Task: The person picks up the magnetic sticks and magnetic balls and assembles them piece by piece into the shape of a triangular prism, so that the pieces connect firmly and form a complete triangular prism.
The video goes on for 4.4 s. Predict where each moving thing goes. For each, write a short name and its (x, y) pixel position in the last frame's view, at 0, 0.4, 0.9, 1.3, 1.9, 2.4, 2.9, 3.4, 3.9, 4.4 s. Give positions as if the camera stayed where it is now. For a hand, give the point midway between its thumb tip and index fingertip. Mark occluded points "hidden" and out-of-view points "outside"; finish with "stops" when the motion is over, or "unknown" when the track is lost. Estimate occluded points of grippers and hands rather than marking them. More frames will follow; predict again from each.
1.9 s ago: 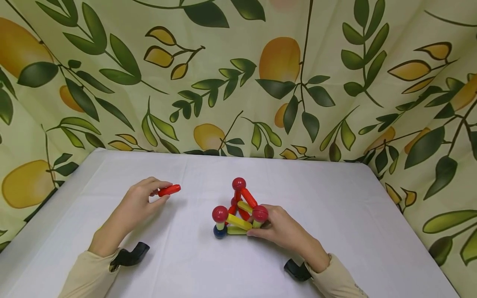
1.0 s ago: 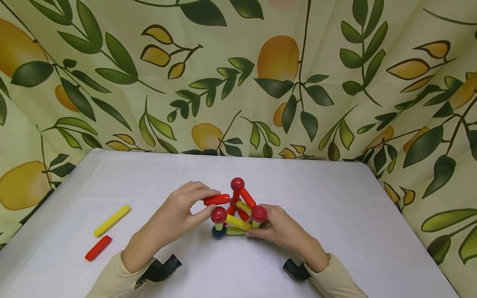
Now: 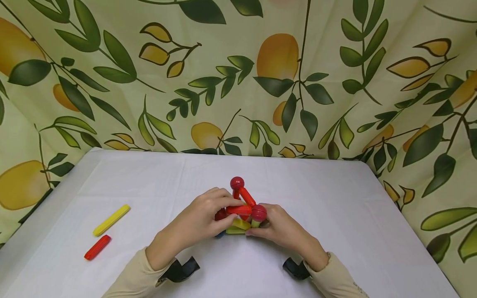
magnetic stick-and-ball prism: (238, 212) (238, 212) (238, 212) (238, 212) (242, 211) (246, 211) stops
red magnetic stick: (239, 210) (239, 211) (239, 213) (239, 212) (246, 213) (253, 211) (258, 206) (261, 203) stops
left hand: (242, 213) (242, 214) (242, 216) (226, 218) (233, 227) (232, 223) (208, 215) (183, 212) (167, 208) (147, 214)
right hand: (249, 230) (249, 229) (248, 230) (248, 230) (253, 225) (258, 218) (262, 212) (266, 207) (264, 226) (262, 219)

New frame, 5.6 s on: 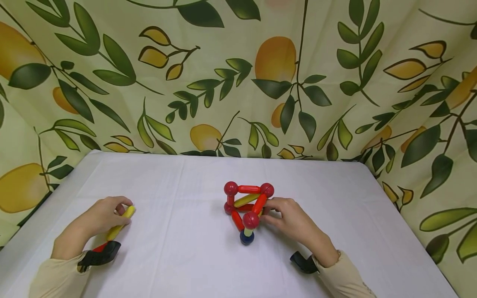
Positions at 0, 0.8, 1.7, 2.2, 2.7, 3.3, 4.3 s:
long yellow magnetic stick: (121, 223) (176, 213) (209, 214) (224, 214) (235, 216) (236, 215) (238, 214)
left hand: (130, 216) (182, 205) (211, 207) (226, 210) (236, 211) (238, 212) (233, 214)
right hand: (261, 218) (261, 216) (260, 215) (260, 215) (261, 215) (262, 231) (248, 240)

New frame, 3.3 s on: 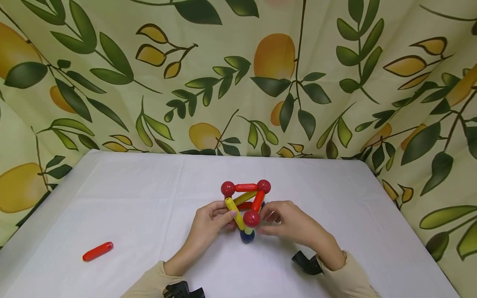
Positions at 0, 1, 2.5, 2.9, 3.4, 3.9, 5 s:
red magnetic stick: (258, 201) (257, 202) (255, 192) stops
long yellow magnetic stick: (236, 214) (237, 213) (245, 215) stops
left hand: (237, 211) (232, 213) (227, 222) (210, 216) (185, 212) (160, 215) (112, 252)
right hand: (261, 230) (248, 239) (256, 223) stops

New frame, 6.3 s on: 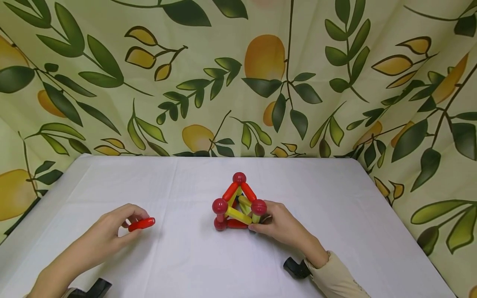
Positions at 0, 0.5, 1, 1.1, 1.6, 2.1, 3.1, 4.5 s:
red magnetic stick: (142, 224) (158, 216) (181, 208) (186, 207) (214, 204) (237, 204) (240, 205) (239, 208)
left hand: (146, 230) (161, 221) (184, 214) (189, 213) (219, 210) (242, 209) (246, 210) (230, 211)

